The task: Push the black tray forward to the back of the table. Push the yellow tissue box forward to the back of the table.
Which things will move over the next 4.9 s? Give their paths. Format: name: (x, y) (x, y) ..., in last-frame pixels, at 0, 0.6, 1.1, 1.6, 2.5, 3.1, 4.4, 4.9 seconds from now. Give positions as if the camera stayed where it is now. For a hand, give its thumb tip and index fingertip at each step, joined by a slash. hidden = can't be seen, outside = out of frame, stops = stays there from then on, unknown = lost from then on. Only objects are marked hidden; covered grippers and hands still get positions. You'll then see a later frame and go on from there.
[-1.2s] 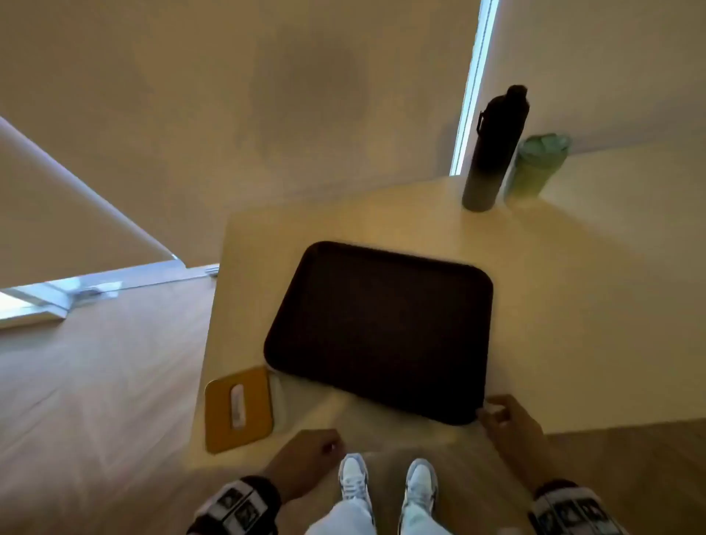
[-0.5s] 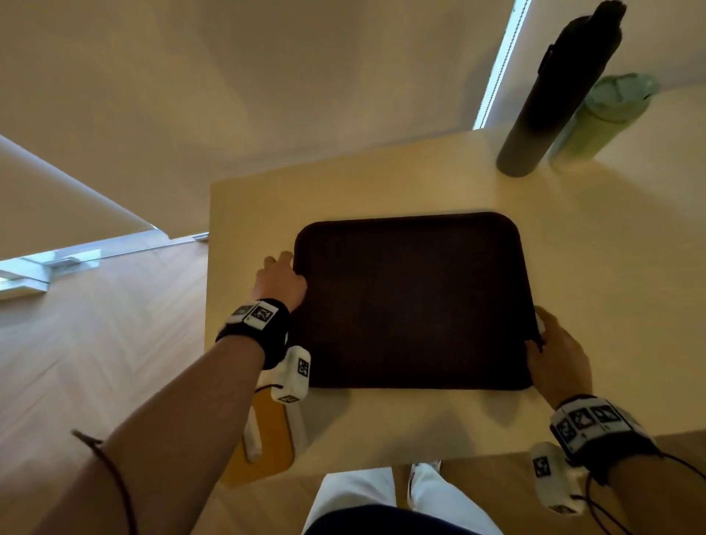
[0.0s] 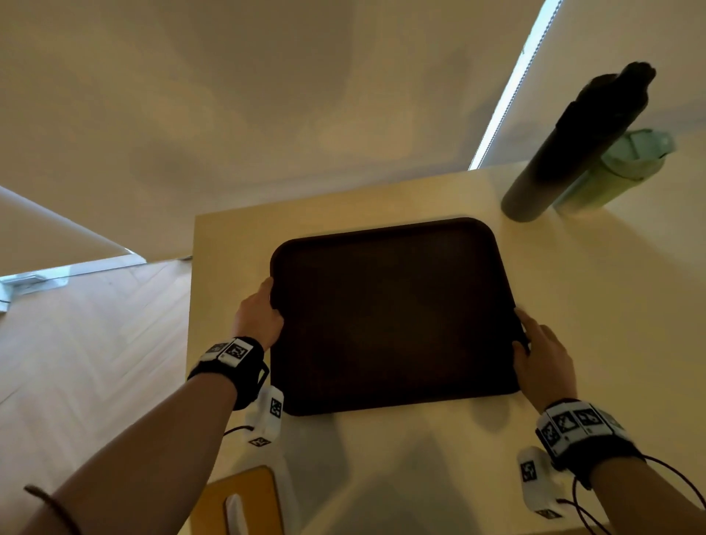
black tray: (392, 315) (391, 256) (390, 256) (392, 255) (400, 250) stops
yellow tissue box: (237, 509) (237, 509) (237, 509) (237, 509) (248, 519) (218, 338) (216, 231) (212, 222)
left hand: (272, 310)/(271, 274) (280, 260)/(277, 230) (281, 255)/(278, 227) (280, 255)/(271, 227) (200, 516)/(211, 494) (171, 329)/(184, 326) (170, 237)/(179, 236) (170, 230)/(177, 228)
right hand: (518, 344)/(518, 309) (511, 272)/(508, 241) (510, 275)/(509, 244) (503, 270)/(518, 240) (270, 500)/(279, 460) (233, 321)/(244, 301) (226, 231)/(236, 216) (222, 227)/(230, 209)

